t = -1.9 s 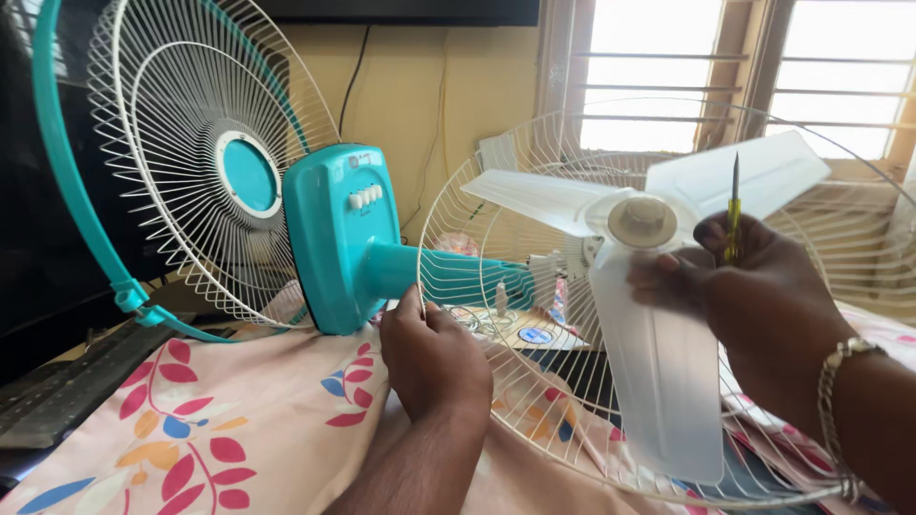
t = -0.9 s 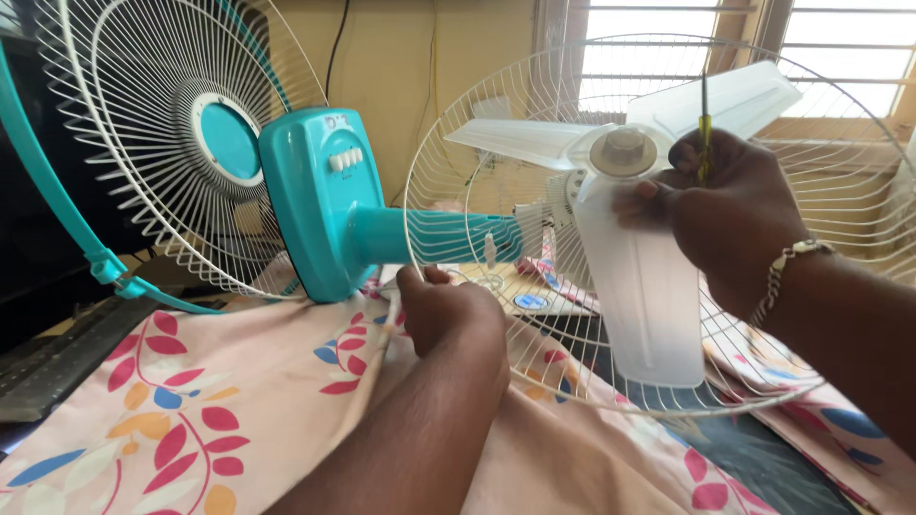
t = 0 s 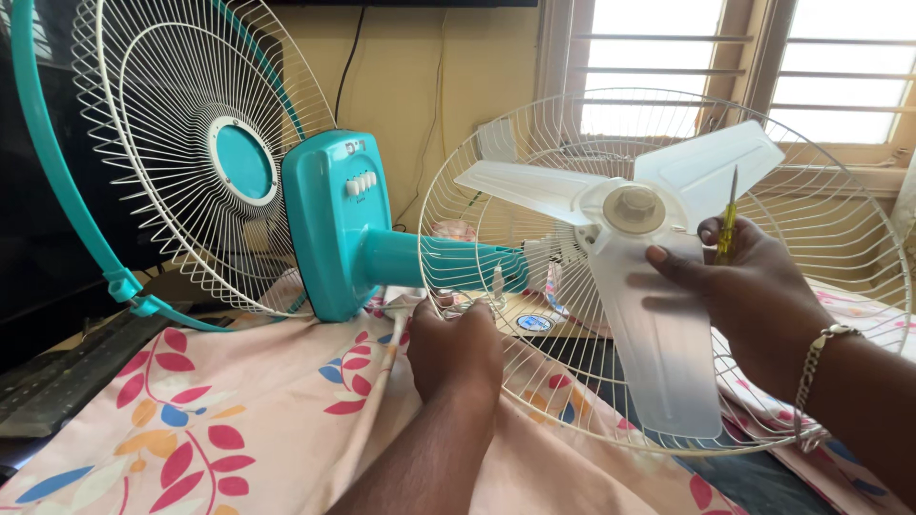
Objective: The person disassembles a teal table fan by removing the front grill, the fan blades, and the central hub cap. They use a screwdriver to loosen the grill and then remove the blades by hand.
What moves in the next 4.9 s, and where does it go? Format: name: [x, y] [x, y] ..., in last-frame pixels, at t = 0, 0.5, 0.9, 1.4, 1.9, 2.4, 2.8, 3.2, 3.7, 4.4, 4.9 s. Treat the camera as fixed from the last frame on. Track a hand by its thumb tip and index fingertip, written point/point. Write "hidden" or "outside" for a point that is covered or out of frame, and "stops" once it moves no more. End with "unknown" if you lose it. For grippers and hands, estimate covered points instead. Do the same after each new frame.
yellow-handled screwdriver: [727, 225] [729, 247] [712, 249] [707, 249] [718, 254] [710, 219] [753, 197] [798, 273] [863, 384] stops
left hand: [474, 311]/[443, 304] [474, 306]/[450, 301] [480, 307]/[451, 305] [480, 308]/[455, 305] [481, 309]/[452, 302] [459, 317]/[437, 299] [444, 317]/[429, 293] stops
right hand: [663, 254]/[680, 240] [658, 257]/[660, 255] [630, 275]/[648, 262] [640, 274]/[644, 259] [651, 273]/[652, 259] [610, 237]/[635, 241] [684, 234]/[719, 230] [720, 208]/[731, 226] [726, 211]/[735, 228] [669, 246]/[687, 264] [630, 223]/[653, 242]

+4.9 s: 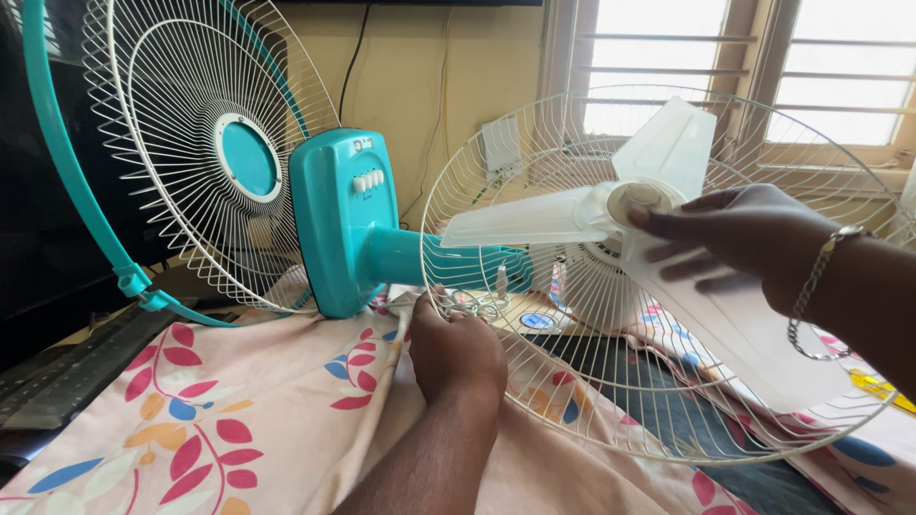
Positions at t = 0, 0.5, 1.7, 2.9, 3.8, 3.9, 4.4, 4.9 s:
translucent white three-blade fan propeller: [635, 220] [643, 229] [642, 220] [636, 240] stops
left hand: [453, 315]/[436, 291] [574, 176]/[527, 152] [561, 207]/[546, 213] [614, 299]/[522, 248] [617, 305]/[521, 230] [618, 308]/[523, 227] [590, 294]/[539, 233] [603, 306]/[537, 231]
right hand: [638, 218]/[659, 238] [681, 252]/[706, 276] [689, 247]/[713, 262] [702, 323]/[764, 221] [635, 228]/[664, 196] [619, 231]/[658, 209] [631, 229]/[636, 209] [633, 229]/[657, 188]

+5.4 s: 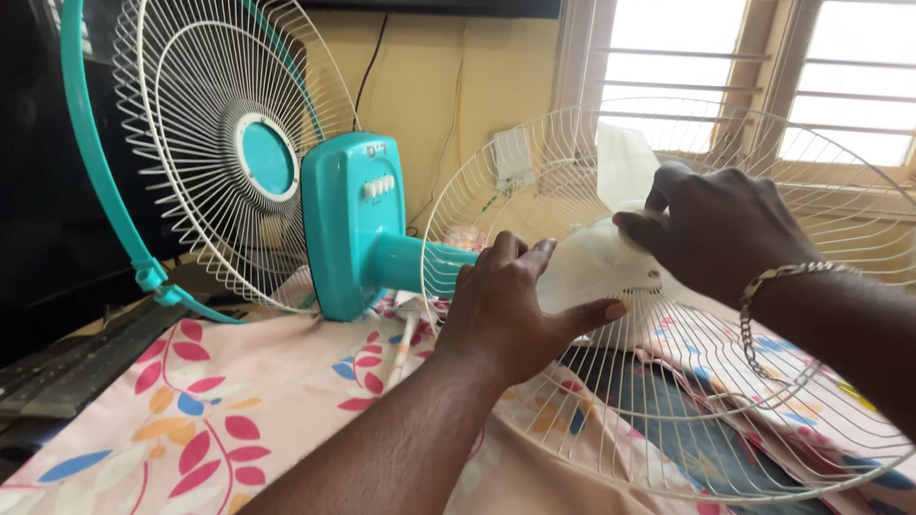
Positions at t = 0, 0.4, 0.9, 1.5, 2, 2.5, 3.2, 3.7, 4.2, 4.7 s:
right hand: [620, 227]/[658, 223] [637, 248]/[649, 219] [649, 248]/[646, 216] [624, 219]/[673, 231] [660, 247]/[658, 215] [621, 234]/[670, 233] [644, 239]/[653, 211] [656, 238]/[638, 188] [638, 246]/[656, 200] [654, 236]/[639, 198]

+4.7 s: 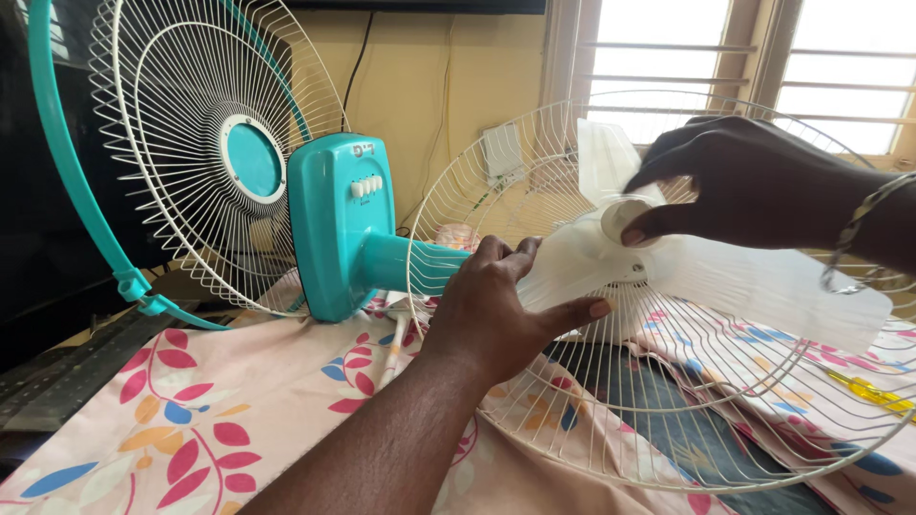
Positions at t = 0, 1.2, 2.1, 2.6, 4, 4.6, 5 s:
translucent white three-blade fan propeller: [620, 249] [625, 245] [625, 245] [623, 244] [628, 239] [628, 224] [618, 218]
round cream hub cap: [627, 220] [634, 218] [634, 217] [635, 213] [794, 190] [775, 206] [766, 206]
left hand: [611, 317]/[534, 258] [614, 314]/[532, 251] [613, 317]/[528, 247] [613, 314]/[528, 247] [610, 311]/[537, 252] [596, 234]/[545, 255] [566, 207]/[532, 231]
right hand: [641, 228]/[625, 190] [642, 234]/[603, 178] [648, 221]/[625, 177] [633, 244]/[608, 207] [770, 175]/[771, 146] [714, 216]/[727, 224] [718, 226]/[733, 230]

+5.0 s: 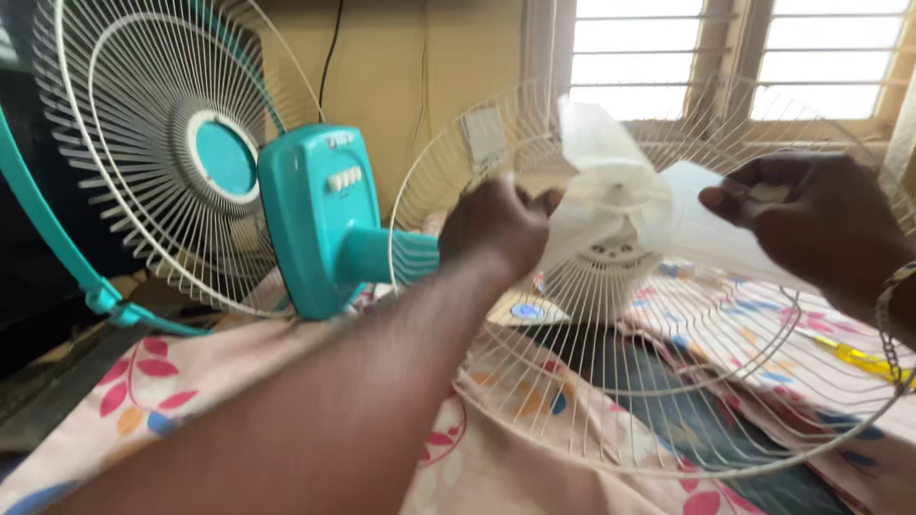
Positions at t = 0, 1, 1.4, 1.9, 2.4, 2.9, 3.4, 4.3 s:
translucent white three-blade fan propeller: [618, 205] [636, 198] [652, 206] [636, 211] [644, 216] [643, 218] [648, 205] outside
round cream hub cap: [769, 192] [794, 206] [780, 201] [763, 194] hidden hidden hidden hidden
left hand: [566, 193]/[531, 217] [573, 187]/[536, 206] [602, 199]/[566, 224] [586, 212]/[550, 232] [698, 348]/[698, 330] [673, 365]/[666, 295] [673, 360]/[672, 289] [659, 352]/[659, 285]
right hand: [719, 212]/[735, 216] [738, 217]/[742, 222] [737, 187]/[745, 188] [707, 207]/[724, 205] [704, 205]/[711, 216] [703, 212]/[715, 220] [715, 189]/[733, 214] [757, 14]/[761, 52]

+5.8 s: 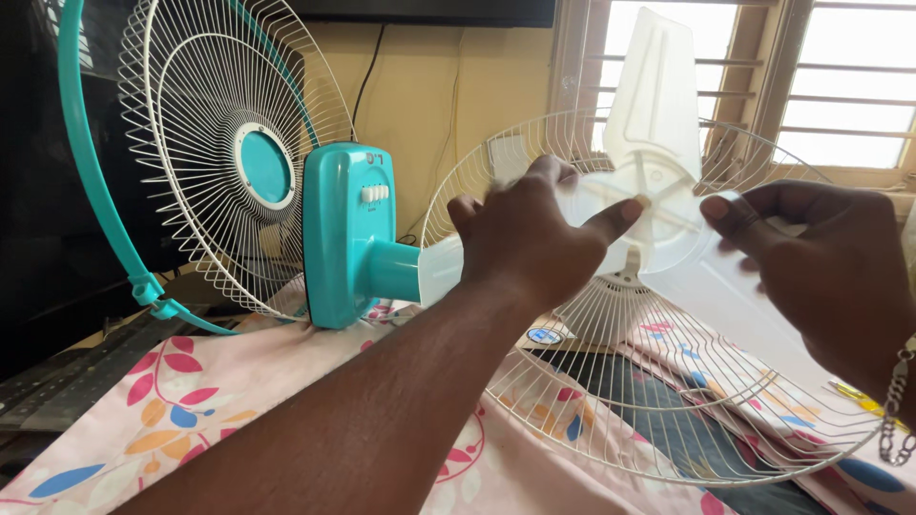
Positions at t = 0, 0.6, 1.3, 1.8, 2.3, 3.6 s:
translucent white three-blade fan propeller: [643, 207] [505, 159] [233, 163] [213, 194] [271, 253] [267, 251]
left hand: [641, 214]/[564, 176] [501, 173]/[430, 185] [279, 190]/[199, 181] [243, 217]/[179, 211] [253, 258]/[202, 230] [398, 314]/[395, 306]
right hand: [710, 211]/[719, 230] [747, 228]/[760, 219] [684, 296]/[696, 305] [681, 305]/[688, 311] [670, 306]/[686, 339] [679, 337]/[681, 300]

